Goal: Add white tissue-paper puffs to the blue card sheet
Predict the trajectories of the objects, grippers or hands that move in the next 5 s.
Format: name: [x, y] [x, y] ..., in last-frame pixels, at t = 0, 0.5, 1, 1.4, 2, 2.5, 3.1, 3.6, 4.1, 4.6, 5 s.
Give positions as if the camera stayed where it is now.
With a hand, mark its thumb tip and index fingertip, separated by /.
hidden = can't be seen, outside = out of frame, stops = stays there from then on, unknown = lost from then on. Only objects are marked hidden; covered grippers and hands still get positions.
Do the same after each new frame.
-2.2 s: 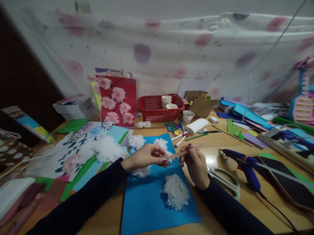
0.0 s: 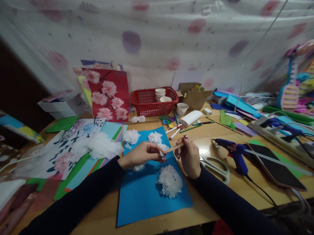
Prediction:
wooden craft stick: [178, 146] [178, 146] [189, 142] [181, 140] [185, 141] [185, 142] [179, 144] [170, 152] [183, 140] [187, 139] [186, 139]
small white tissue piece: [162, 153] [162, 153] [163, 150] [166, 150] [169, 149] [168, 149] [168, 149] [161, 151] hidden hidden hidden
left hand: [166, 157]/[165, 156] [165, 157]/[165, 154] [162, 151]/[160, 147] [163, 151]/[164, 150] [165, 150]/[168, 151] [165, 151]/[167, 152] [166, 150]/[168, 150] [160, 159]/[164, 142] [159, 156]/[164, 143] [107, 132]/[108, 133] [123, 146]/[121, 146]
right hand: [185, 136]/[178, 144] [185, 136]/[177, 144] [193, 135]/[182, 143] [180, 135]/[174, 145] [187, 134]/[179, 142] [186, 136]/[179, 145] [177, 141]/[173, 147] [164, 154]/[163, 156] [183, 133]/[178, 142] [187, 132]/[182, 141] [186, 133]/[182, 141]

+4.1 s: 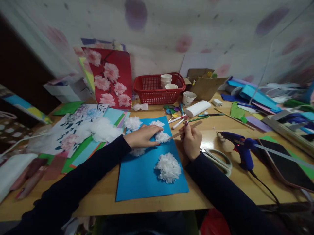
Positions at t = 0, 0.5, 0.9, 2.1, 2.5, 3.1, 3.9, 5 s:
wooden craft stick: [186, 130] [191, 129] [189, 129] [174, 136] [182, 135] [177, 139] [177, 137] [183, 132]
small white tissue piece: hidden hidden [127, 130] [160, 138] [162, 140] [162, 144] [162, 145] [167, 137]
left hand: [160, 144]/[165, 132] [108, 117]/[109, 118] [124, 132]/[122, 132] [162, 137]/[164, 133] [161, 143]/[163, 131] [163, 146]/[166, 135] [164, 142]/[167, 134] [164, 139]/[170, 130]
right hand: [187, 123]/[180, 132] [191, 122]/[184, 131] [190, 122]/[184, 131] [180, 126]/[174, 134] [191, 124]/[184, 132] [184, 126]/[179, 136] stops

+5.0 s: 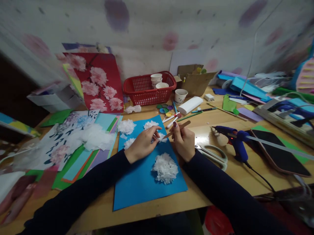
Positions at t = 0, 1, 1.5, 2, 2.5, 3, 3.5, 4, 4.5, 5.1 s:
wooden craft stick: [176, 131] [169, 137] [174, 132] [179, 131] [175, 132] [172, 132] [172, 131] [173, 131] [171, 133] [174, 134]
left hand: [158, 140]/[163, 130] [157, 154]/[155, 128] [157, 153]/[153, 127] [158, 153]/[154, 127] [157, 154]/[153, 128] [157, 153]/[154, 128] [157, 153]/[153, 127] [157, 154]/[153, 127] [157, 153]/[153, 128] [157, 141]/[156, 141]
right hand: [175, 125]/[170, 131] [166, 135]/[164, 137] [172, 128]/[168, 134] [176, 126]/[172, 134] [173, 127]/[169, 134] [169, 128]/[166, 134] [169, 127]/[166, 135] [171, 127]/[168, 135] [168, 130]/[166, 136] [171, 129]/[167, 136]

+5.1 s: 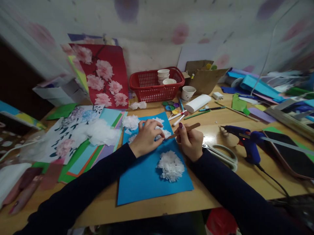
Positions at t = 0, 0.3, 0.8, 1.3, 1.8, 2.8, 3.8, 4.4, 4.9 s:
wooden craft stick: [183, 132] [183, 133] [179, 132] [178, 134] [175, 137] [173, 130] [175, 130] [278, 174] [271, 150]
left hand: [164, 138]/[163, 139] [164, 138]/[163, 139] [164, 136]/[164, 137] [166, 149]/[166, 128] [163, 149]/[155, 118] [162, 149]/[157, 117] [162, 148]/[155, 118] [167, 142]/[157, 116] [162, 136]/[155, 117]
right hand: [180, 127]/[175, 134] [180, 129]/[175, 135] [176, 129]/[172, 134] [175, 131]/[172, 135] [171, 135]/[170, 140] [168, 129]/[167, 135] [170, 129]/[170, 136] [269, 164]/[244, 166] [248, 143]/[265, 151]

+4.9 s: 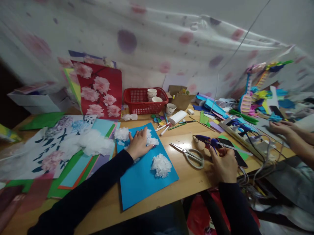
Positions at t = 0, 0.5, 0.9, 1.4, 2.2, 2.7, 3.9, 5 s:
blue hot glue gun: [210, 142] [209, 142] [204, 142] [170, 144] [166, 145] [168, 146] [168, 147] [171, 155]
left hand: [153, 144]/[147, 128] [152, 142]/[146, 127] [149, 136]/[147, 131] [143, 148]/[146, 140] [142, 150]/[145, 141] [143, 150]/[145, 141] [142, 150]/[145, 142] [161, 152]/[164, 149]
right hand: [209, 146]/[218, 151] [202, 141]/[207, 147] [196, 146]/[196, 145] [167, 148]/[166, 150] [164, 149]/[165, 152] [165, 150]/[166, 153] [165, 151]/[166, 153] [172, 166]/[176, 159]

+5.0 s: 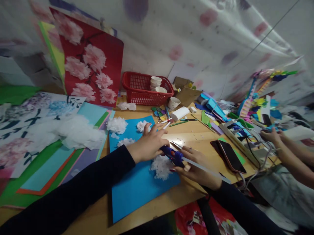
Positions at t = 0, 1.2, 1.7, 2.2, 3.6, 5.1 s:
blue hot glue gun: [174, 156] [177, 150] [171, 145] [174, 144] [174, 146] [176, 148]
left hand: [163, 151]/[167, 147] [146, 181]/[148, 178] [140, 179]/[148, 175] stops
right hand: [175, 169]/[178, 161] [170, 153]/[171, 155] [163, 147]/[164, 151] [164, 145]/[171, 155] [165, 147]/[165, 150] [165, 149]/[174, 156]

